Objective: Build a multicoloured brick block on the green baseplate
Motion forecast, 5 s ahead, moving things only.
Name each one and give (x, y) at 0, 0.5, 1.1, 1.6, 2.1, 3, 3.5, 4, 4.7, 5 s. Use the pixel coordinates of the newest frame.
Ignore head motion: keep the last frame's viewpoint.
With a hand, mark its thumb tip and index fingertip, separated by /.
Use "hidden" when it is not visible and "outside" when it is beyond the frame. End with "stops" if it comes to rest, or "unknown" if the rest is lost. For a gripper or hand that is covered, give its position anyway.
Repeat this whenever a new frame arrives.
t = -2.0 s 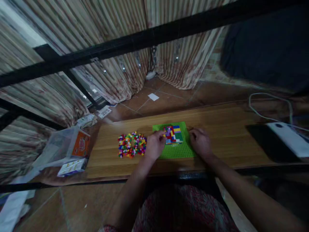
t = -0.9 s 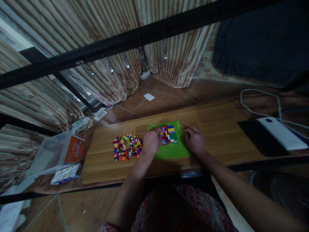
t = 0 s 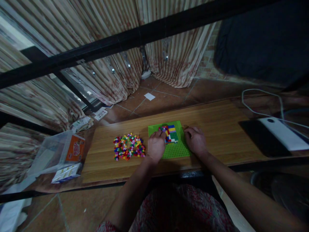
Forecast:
left hand: (163, 138)/(165, 136) (165, 139)/(166, 137) (128, 161)/(131, 158) (132, 153)/(135, 152) (135, 149)/(139, 147) (133, 147)/(136, 148) (136, 146)/(138, 144) (139, 144)/(141, 142) (139, 143)/(140, 142) (141, 141)/(140, 141)

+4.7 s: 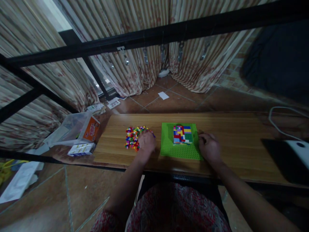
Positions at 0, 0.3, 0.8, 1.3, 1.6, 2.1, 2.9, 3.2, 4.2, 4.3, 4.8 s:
left hand: (151, 137)/(150, 136) (154, 135)/(152, 135) (174, 135)/(178, 134) (178, 133)/(181, 135) (178, 134)/(180, 136) (177, 134)/(179, 134) (182, 139)/(180, 139) (175, 138)/(179, 133) (115, 138)/(115, 134) stops
right hand: (201, 138)/(198, 138) (201, 138)/(198, 138) (201, 137)/(197, 137) (201, 137)/(197, 137) (201, 138)/(197, 137) (201, 138)/(197, 137) (201, 138)/(197, 137) (201, 138)/(197, 138) (163, 151)/(160, 149) (160, 148)/(157, 147) (147, 141)/(149, 141)

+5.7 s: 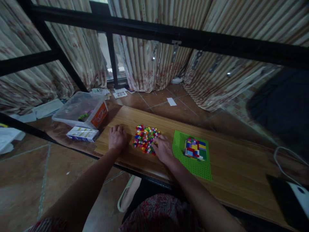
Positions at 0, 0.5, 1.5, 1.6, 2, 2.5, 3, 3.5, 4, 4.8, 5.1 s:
small pale yellow brick: hidden (177, 153) (193, 147) (194, 147) (195, 143) hidden hidden hidden hidden hidden hidden
narrow yellow brick: hidden hidden hidden hidden hidden (157, 143) (157, 143) (157, 143) (156, 142) (190, 156) (203, 153)
right hand: (153, 144)/(153, 145) (177, 155)/(175, 152) (196, 148)/(194, 148) (196, 148)/(194, 148) (196, 146)/(199, 143) unknown

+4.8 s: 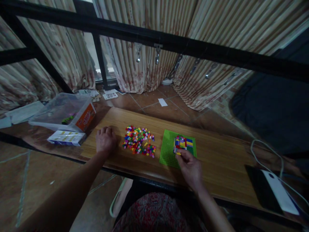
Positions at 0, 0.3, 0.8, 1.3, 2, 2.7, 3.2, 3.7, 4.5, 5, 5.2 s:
narrow yellow brick: (178, 154) (189, 149) (188, 150) (159, 149) hidden hidden hidden hidden hidden hidden hidden
small yellow brick: hidden hidden hidden hidden (142, 138) (161, 147) (193, 149) (183, 145) stops
right hand: (177, 155)/(176, 152) (190, 151)/(189, 149) (188, 150)/(188, 149) (160, 150)/(158, 150) (143, 138)/(142, 139) (163, 151)/(160, 147) (193, 152)/(191, 150) (184, 149)/(182, 148) (185, 146)/(189, 142) stops

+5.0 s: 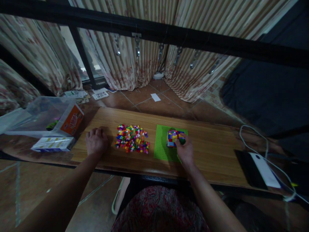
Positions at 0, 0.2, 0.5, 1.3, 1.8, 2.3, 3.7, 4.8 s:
small red brick: hidden hidden hidden (122, 137) (152, 150) (174, 131) (171, 131) hidden
right hand: (177, 139)/(180, 134) (179, 139)/(181, 135) (153, 141)/(150, 138) (122, 139)/(122, 139) (154, 152)/(150, 150) (176, 134)/(172, 131) (173, 131)/(171, 130) (154, 131)/(152, 130)

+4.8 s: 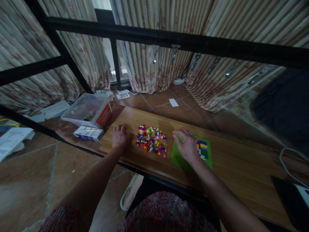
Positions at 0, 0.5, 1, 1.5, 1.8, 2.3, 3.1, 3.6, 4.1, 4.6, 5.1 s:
small light-coloured brick: hidden hidden hidden hidden hidden (153, 133) (158, 138) (159, 137) (158, 135) hidden hidden
small lime-yellow brick: hidden hidden hidden hidden hidden hidden hidden hidden hidden (152, 133) (163, 134)
right hand: (175, 135)/(172, 134) (155, 134)/(153, 133) (156, 136)/(156, 135) (156, 137)/(154, 133) (155, 137)/(156, 136) (154, 135)/(153, 135) (157, 140)/(159, 139) (160, 137)/(161, 138) (158, 137)/(157, 137) (153, 135)/(152, 134) (162, 136)/(162, 134)

